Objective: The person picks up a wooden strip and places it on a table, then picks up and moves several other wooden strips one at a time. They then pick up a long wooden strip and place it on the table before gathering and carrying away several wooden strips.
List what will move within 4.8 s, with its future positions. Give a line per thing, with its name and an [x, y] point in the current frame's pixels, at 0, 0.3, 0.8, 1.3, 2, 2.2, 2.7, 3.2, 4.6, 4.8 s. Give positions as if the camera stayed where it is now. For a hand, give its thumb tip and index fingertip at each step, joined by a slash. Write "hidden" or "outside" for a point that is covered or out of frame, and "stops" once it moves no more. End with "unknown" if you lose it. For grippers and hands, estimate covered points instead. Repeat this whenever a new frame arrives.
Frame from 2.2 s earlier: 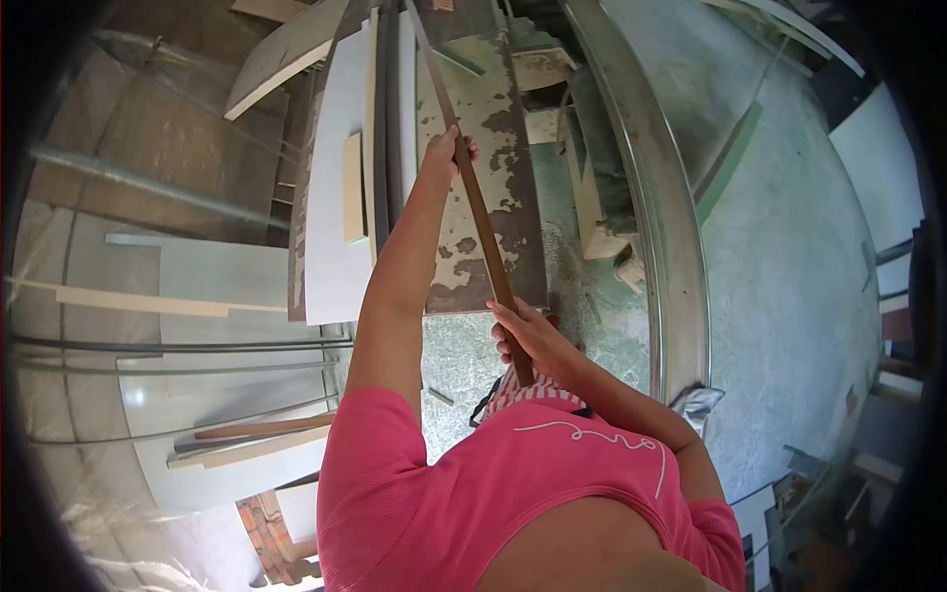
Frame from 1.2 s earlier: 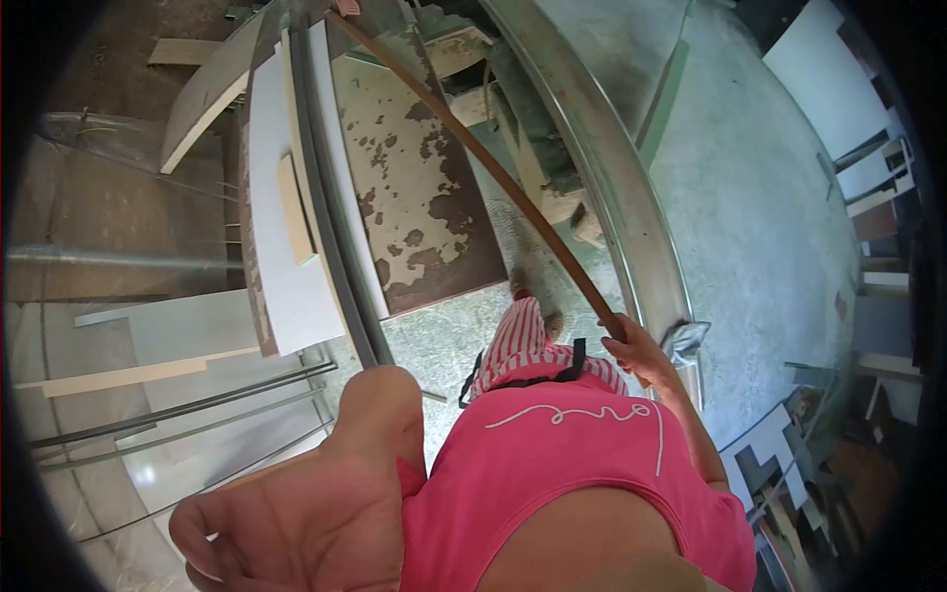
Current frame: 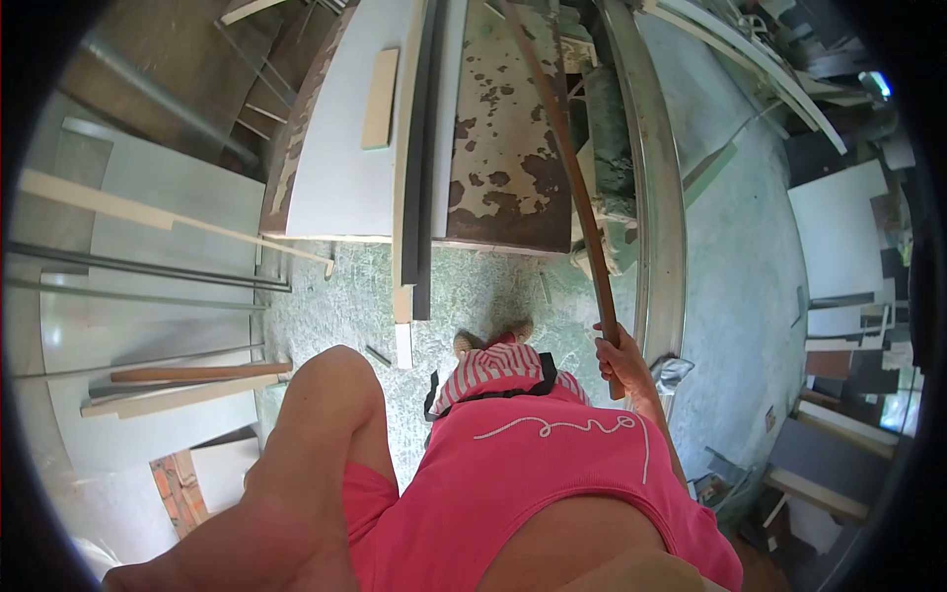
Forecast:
brown wooden strip with green edge: [570, 163] [569, 155] [614, 167] [647, 167] [636, 127] [630, 113] [614, 92] [604, 103] [594, 121] [592, 117]
right hand: [599, 342]/[597, 330] [602, 343]/[601, 332] [615, 406]/[615, 397] [637, 389]/[635, 380] [639, 341]/[637, 332] [635, 322]/[632, 314] [623, 280]/[617, 274] [611, 229]/[607, 227] [588, 149]/[591, 158] [584, 135]/[590, 146]

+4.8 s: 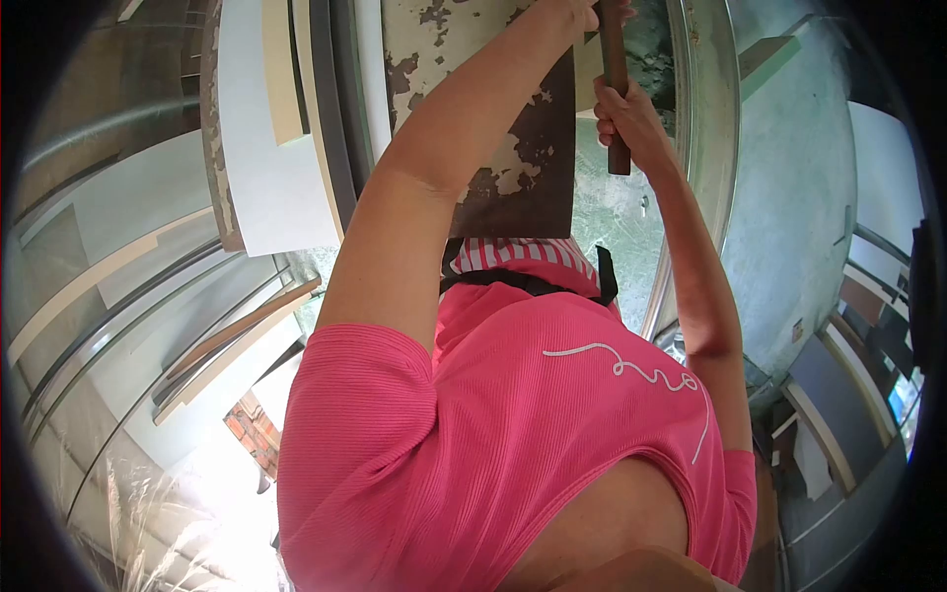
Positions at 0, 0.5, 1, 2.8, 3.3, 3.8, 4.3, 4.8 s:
brown wooden strip with green edge: [613, 33] [609, 2] [617, 8] hidden hidden hidden hidden hidden
right hand: [595, 79]/[606, 93] [610, 69]/[604, 72] [636, 72]/[637, 48] unknown

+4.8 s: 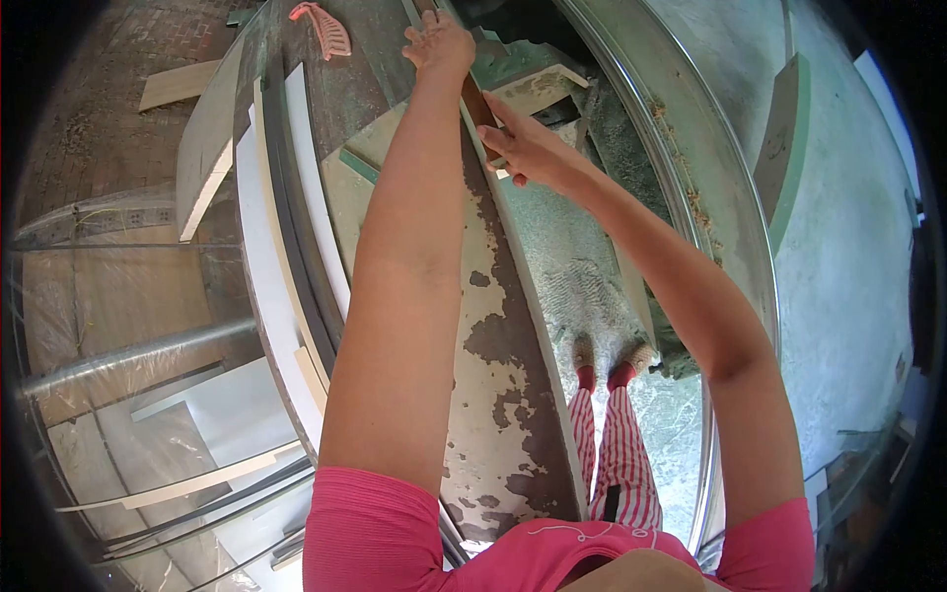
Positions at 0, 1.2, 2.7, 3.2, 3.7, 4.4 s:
brown wooden strip with green edge: [429, 9] [421, 20] [284, 574] outside outside outside
left hand: [458, 34]/[439, 14] [444, 9]/[432, 16] [379, 436]/[385, 439] outside outside outside
right hand: [480, 133]/[488, 102] [431, 67]/[440, 48] [512, 554]/[523, 491] [485, 591]/[487, 546] [430, 572]/[431, 538] [440, 563]/[445, 529]

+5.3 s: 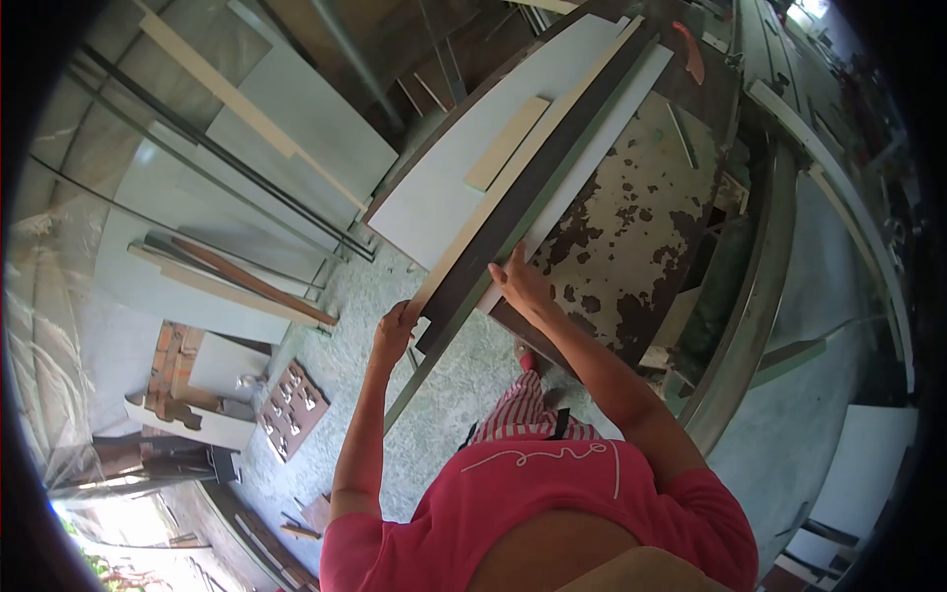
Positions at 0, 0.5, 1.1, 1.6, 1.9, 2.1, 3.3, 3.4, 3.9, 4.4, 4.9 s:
brown wooden strip with green edge: [513, 240] [559, 142] stops
light beige wooden strip: [496, 197] [504, 187] [717, 284] [677, 275] [732, 280] [740, 275] [731, 247] [736, 234] [738, 217] [735, 199] [742, 181]
left hand: [418, 307]/[417, 306] [422, 318]/[408, 318] [625, 276]/[621, 277] [695, 286]/[683, 302] [744, 297]/[729, 311] [749, 290]/[734, 306] [745, 228]/[735, 244] [742, 232]/[733, 247] [736, 246]/[728, 261] [729, 221]/[724, 238] [720, 230]/[709, 246]
right hand: [494, 268]/[528, 242] [506, 279]/[516, 261] [720, 425]/[693, 408] [623, 520]/[628, 517] [596, 510]/[611, 505] [600, 500]/[615, 496] [651, 424]/[650, 422] [659, 414]/[658, 412] [693, 339]/[689, 342] [707, 285]/[699, 292] [722, 249]/[714, 256]

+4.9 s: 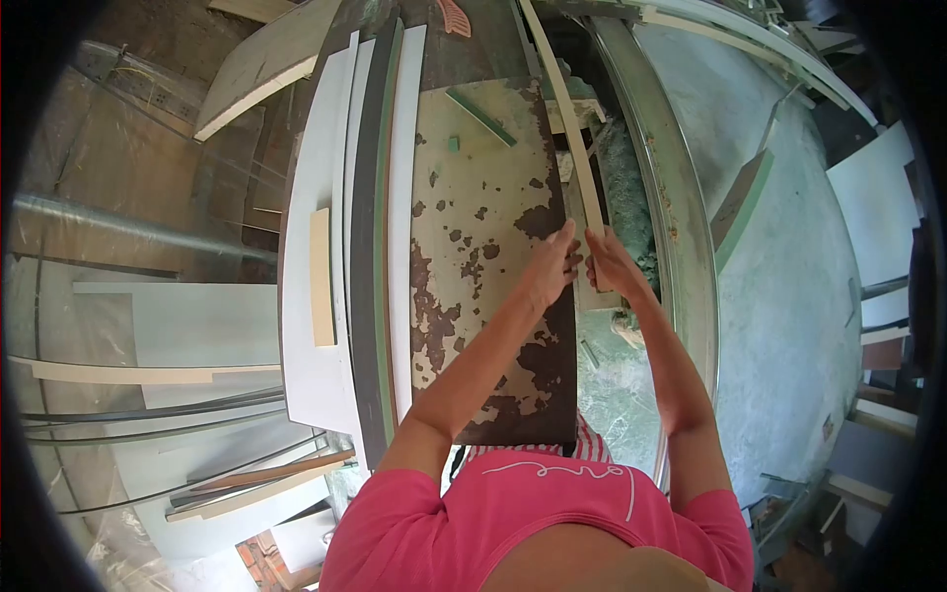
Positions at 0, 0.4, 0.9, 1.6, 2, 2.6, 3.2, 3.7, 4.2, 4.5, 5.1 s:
light beige wooden strip: [570, 118] [569, 98] [572, 78] [558, 50] [553, 40] [551, 27] [540, 25] [530, 3] [502, 158] [447, 444] [402, 554]
left hand: [570, 221]/[575, 231] [586, 242]/[599, 248] [585, 191]/[595, 196] [570, 150]/[581, 150] [559, 119]/[571, 121] [557, 91]/[570, 91] [539, 60]/[550, 83] [495, 56]/[505, 81] [522, 166]/[517, 182] [480, 393]/[474, 392] [432, 525]/[434, 518]
right hand: [588, 230]/[588, 236] [579, 188]/[580, 200] [569, 149]/[573, 159] [550, 112]/[567, 94] [545, 88]/[559, 72] [542, 66]/[554, 52] [538, 56]/[549, 44] [524, 26]/[535, 36] [481, 297]/[489, 261] [443, 501]/[452, 450] [441, 579]/[437, 551]

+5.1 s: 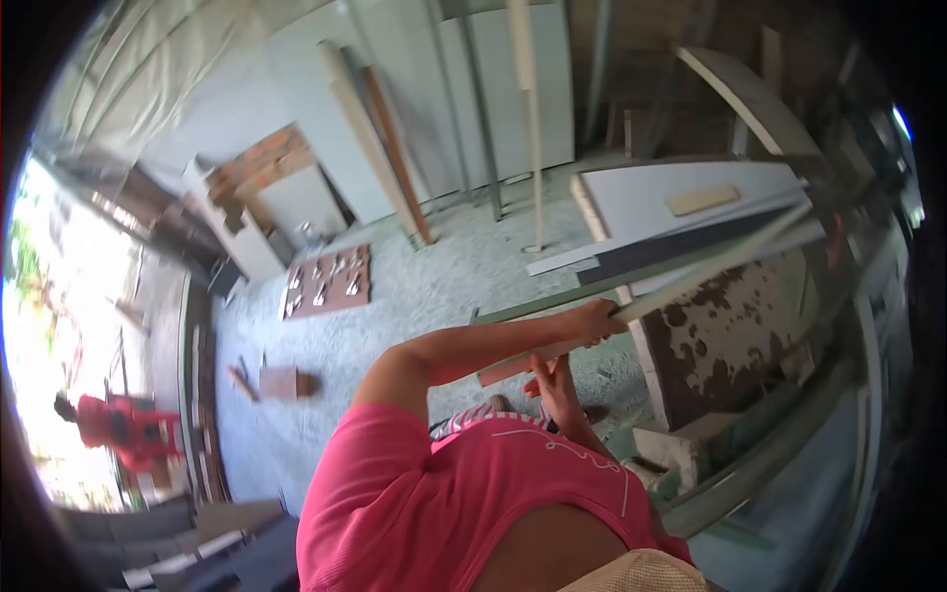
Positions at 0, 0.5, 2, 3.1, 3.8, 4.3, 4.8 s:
light beige wooden strip: [658, 297] [653, 291] [658, 242] [673, 223] stops
dark gray wooden strip: [688, 246] [688, 246] [688, 246] [670, 242] [715, 260] [749, 337] [737, 351]
left hand: [626, 326]/[616, 328] [615, 312]/[603, 312] [552, 282]/[556, 264] [609, 263]/[596, 271] [662, 301]/[657, 309] [735, 316]/[721, 327] [790, 347]/[774, 363]
right hand: [536, 354]/[549, 342] [552, 333]/[541, 335] [607, 291]/[592, 295] [608, 366]/[596, 365] [699, 319]/[670, 301] [748, 413]/[734, 395] [699, 504]/[687, 502]

